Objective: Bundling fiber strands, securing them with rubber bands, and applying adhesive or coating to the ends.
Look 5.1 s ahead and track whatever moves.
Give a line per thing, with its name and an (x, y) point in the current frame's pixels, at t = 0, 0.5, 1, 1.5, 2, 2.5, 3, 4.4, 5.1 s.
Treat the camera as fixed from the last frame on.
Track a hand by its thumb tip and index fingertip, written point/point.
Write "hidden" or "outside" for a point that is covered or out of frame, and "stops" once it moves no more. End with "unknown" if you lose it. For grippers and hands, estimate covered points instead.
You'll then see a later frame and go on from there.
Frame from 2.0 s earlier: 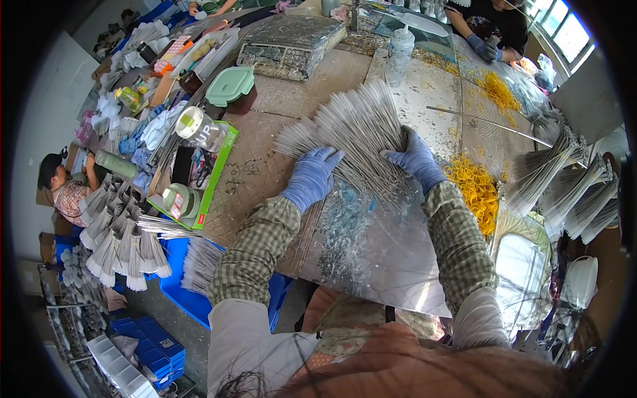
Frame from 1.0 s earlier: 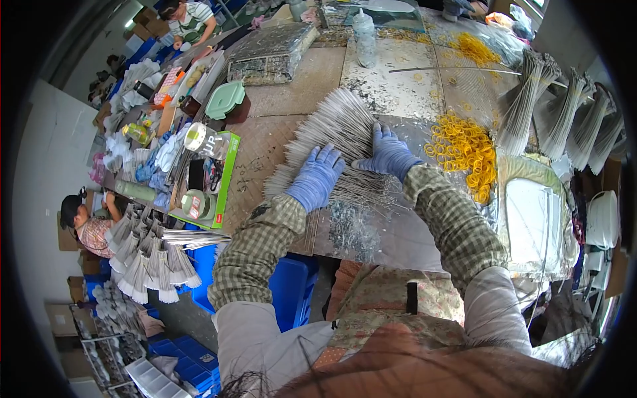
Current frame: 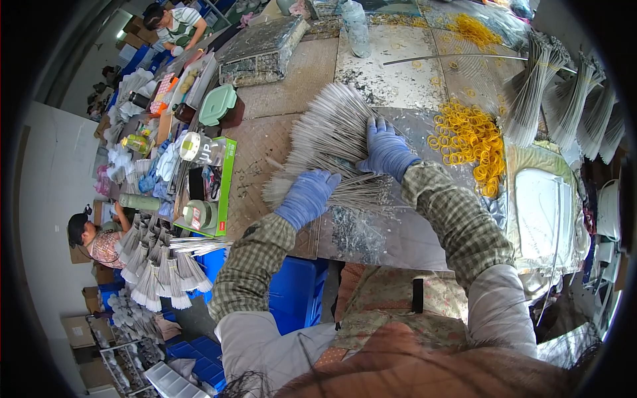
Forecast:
pile of thin wire brushes with white bristles: (334, 137) (340, 125) (339, 124) (350, 133) stops
bundle of thin wire brushes with white bristles: hidden (327, 187) (327, 212) (333, 160) (435, 192) (450, 197) (462, 205) (445, 267) (461, 238)
left hand: (327, 206)/(334, 177) (330, 201)/(340, 165) (330, 214)/(336, 199) (339, 183)/(328, 157) (457, 218)/(448, 170) (474, 211)/(460, 160) (488, 225)/(471, 163) (432, 261)/(434, 228) (439, 306)/(434, 270)
right hand: (359, 167)/(375, 118) (362, 159)/(374, 114) (362, 161)/(368, 109) (437, 200)/(444, 177) (417, 232)/(438, 174) (479, 259)/(509, 164) (478, 362)/(545, 152) (442, 247)/(433, 226) (439, 298)/(445, 263)

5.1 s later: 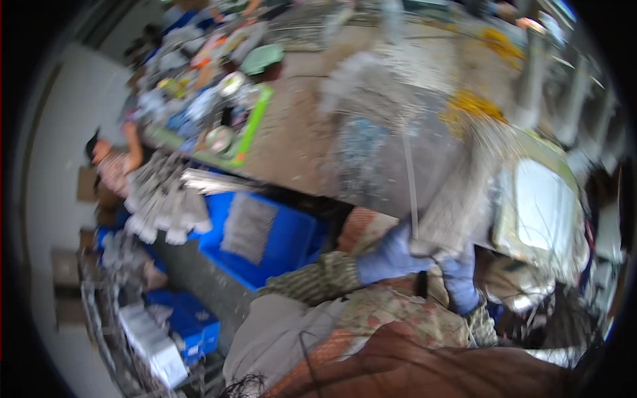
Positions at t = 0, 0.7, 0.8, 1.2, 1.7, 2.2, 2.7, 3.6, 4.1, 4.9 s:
bundle of thin wire brushes with white bristles: (458, 194) (432, 207) (433, 213) (437, 180) (440, 183) (423, 164) (366, 167) (424, 156) (455, 198) (431, 199)
left hand: (432, 260)/(430, 222) (435, 271)/(442, 240) (429, 272)/(437, 240) (447, 211)/(446, 186) (444, 219)/(436, 179) (437, 182)/(431, 161) (384, 164)/(373, 142) (443, 185)/(439, 152) (431, 226)/(432, 186) (420, 253)/(425, 242)
right hand: (433, 251)/(441, 222) (423, 257)/(425, 241) (422, 268)/(422, 247) (424, 251)/(438, 199) (413, 227)/(433, 186) (409, 219)/(426, 182) (397, 246)/(391, 239) (426, 215)/(445, 166) (425, 222)/(430, 193) (423, 251)/(432, 233)

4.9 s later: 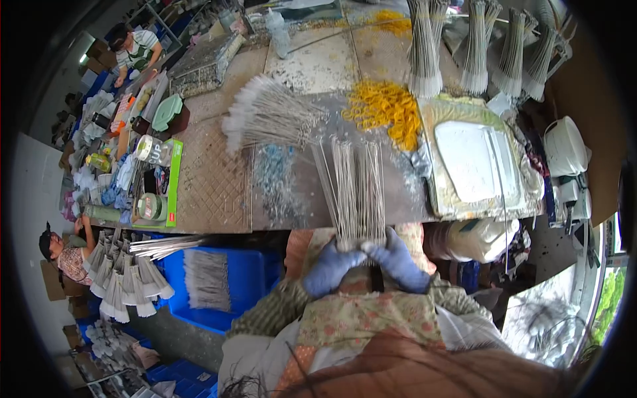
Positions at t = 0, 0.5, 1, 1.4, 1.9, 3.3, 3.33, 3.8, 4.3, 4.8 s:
bundle of thin wire brushes with white bristles: (356, 197) (358, 199) (355, 197) (304, 228) (328, 190) (356, 195) (357, 201) (337, 220) (382, 179) (361, 206)
left hand: (364, 253)/(367, 240) (360, 248)/(362, 237) (356, 248)/(354, 235) (290, 292)/(293, 288) (344, 249)/(344, 242) (362, 254)/(366, 242) (364, 257)/(368, 246) (346, 242)/(360, 206) (365, 207)/(368, 180) (370, 262)/(365, 234)
right hand: (365, 251)/(371, 227) (366, 247)/(373, 228) (360, 245)/(361, 236) (443, 253)/(436, 241) (363, 255)/(353, 240) (366, 252)/(368, 231) (365, 251)/(365, 235) (360, 278)/(347, 243) (362, 203)/(352, 185) (369, 250)/(366, 229)

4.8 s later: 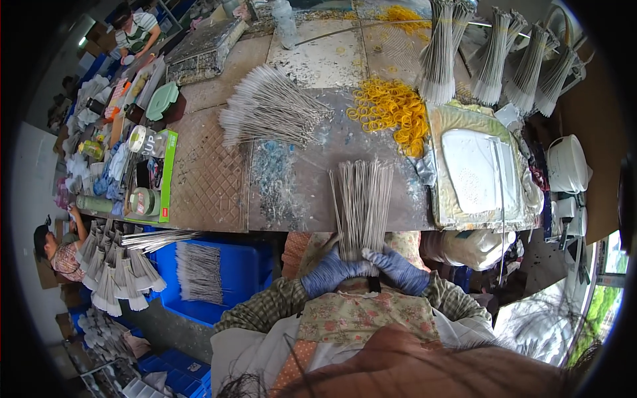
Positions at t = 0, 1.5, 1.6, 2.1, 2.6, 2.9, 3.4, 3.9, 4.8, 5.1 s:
bundle of thin wire brushes with white bristles: (362, 211) (377, 187) (385, 192) (364, 203) (350, 204) (345, 223) (362, 197) (358, 205) (350, 219) (330, 219)
left hand: (369, 268)/(364, 239) (368, 223)/(367, 184) (371, 226)/(363, 188) (370, 271)/(360, 237) (362, 263)/(363, 247) (359, 275)/(365, 250) (367, 215)/(369, 187) (366, 263)/(362, 231) (357, 263)/(368, 251) (343, 243)/(351, 201)
right hand: (368, 257)/(365, 234) (361, 217)/(355, 196) (364, 220)/(357, 203) (367, 258)/(365, 229) (361, 254)/(363, 234) (357, 277)/(349, 245) (356, 232)/(356, 182) (363, 259)/(361, 229) (355, 278)/(347, 247) (356, 277)/(344, 230)

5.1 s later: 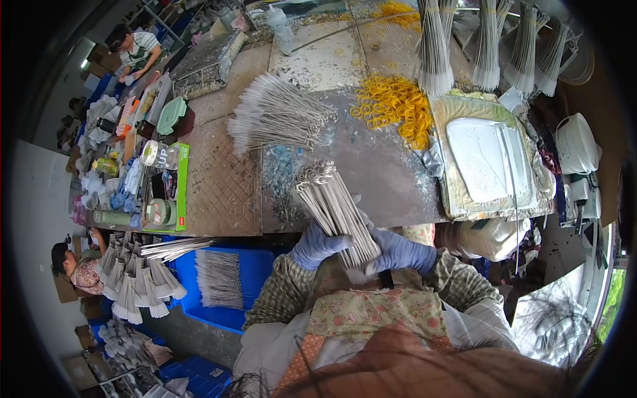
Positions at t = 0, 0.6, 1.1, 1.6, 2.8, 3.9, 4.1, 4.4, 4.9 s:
bundle of thin wire brushes with white bristles: (338, 217) (374, 176) (374, 204) (361, 205) (378, 179) (345, 225) (345, 210) (377, 187) (368, 197)
left hand: (351, 239)/(357, 198) (378, 226)/(365, 196) (382, 260)/(371, 232) (379, 269)/(379, 246) (380, 218)/(373, 183) (358, 258)/(366, 218) (362, 237)/(368, 192) (377, 213)/(370, 178) (381, 255)/(375, 226)
right hand: (367, 273)/(354, 227) (365, 237)/(365, 193) (378, 255)/(374, 227) (367, 258)/(365, 235) (363, 222)/(360, 186) (369, 282)/(353, 254) (371, 266)/(362, 213) (369, 217)/(367, 175) (381, 244)/(374, 222)

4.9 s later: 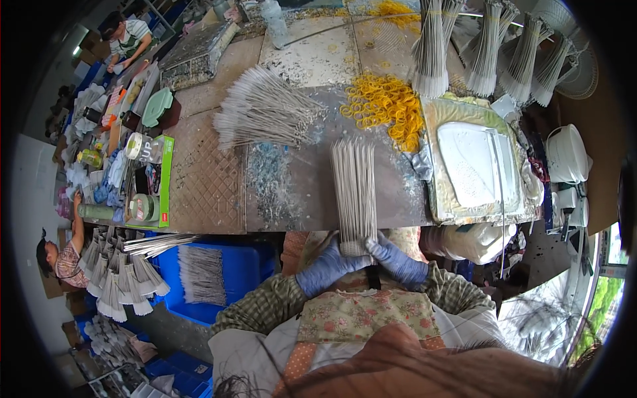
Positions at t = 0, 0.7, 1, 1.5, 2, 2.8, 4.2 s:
bundle of thin wire brushes with white bristles: (355, 197) (353, 203) (344, 218) (362, 194) (349, 175) (373, 159) (345, 189)
left hand: (368, 256)/(361, 226) (362, 263)/(366, 247) (364, 275)/(369, 239) (377, 212)/(356, 165) (371, 210)/(358, 171) (387, 173)/(383, 154) (403, 203)/(399, 170)
right hand: (368, 245)/(360, 222) (360, 251)/(357, 233) (360, 275)/(348, 243) (354, 210)/(355, 169) (350, 208)/(356, 171) (374, 213)/(374, 136) (327, 190)/(337, 146)

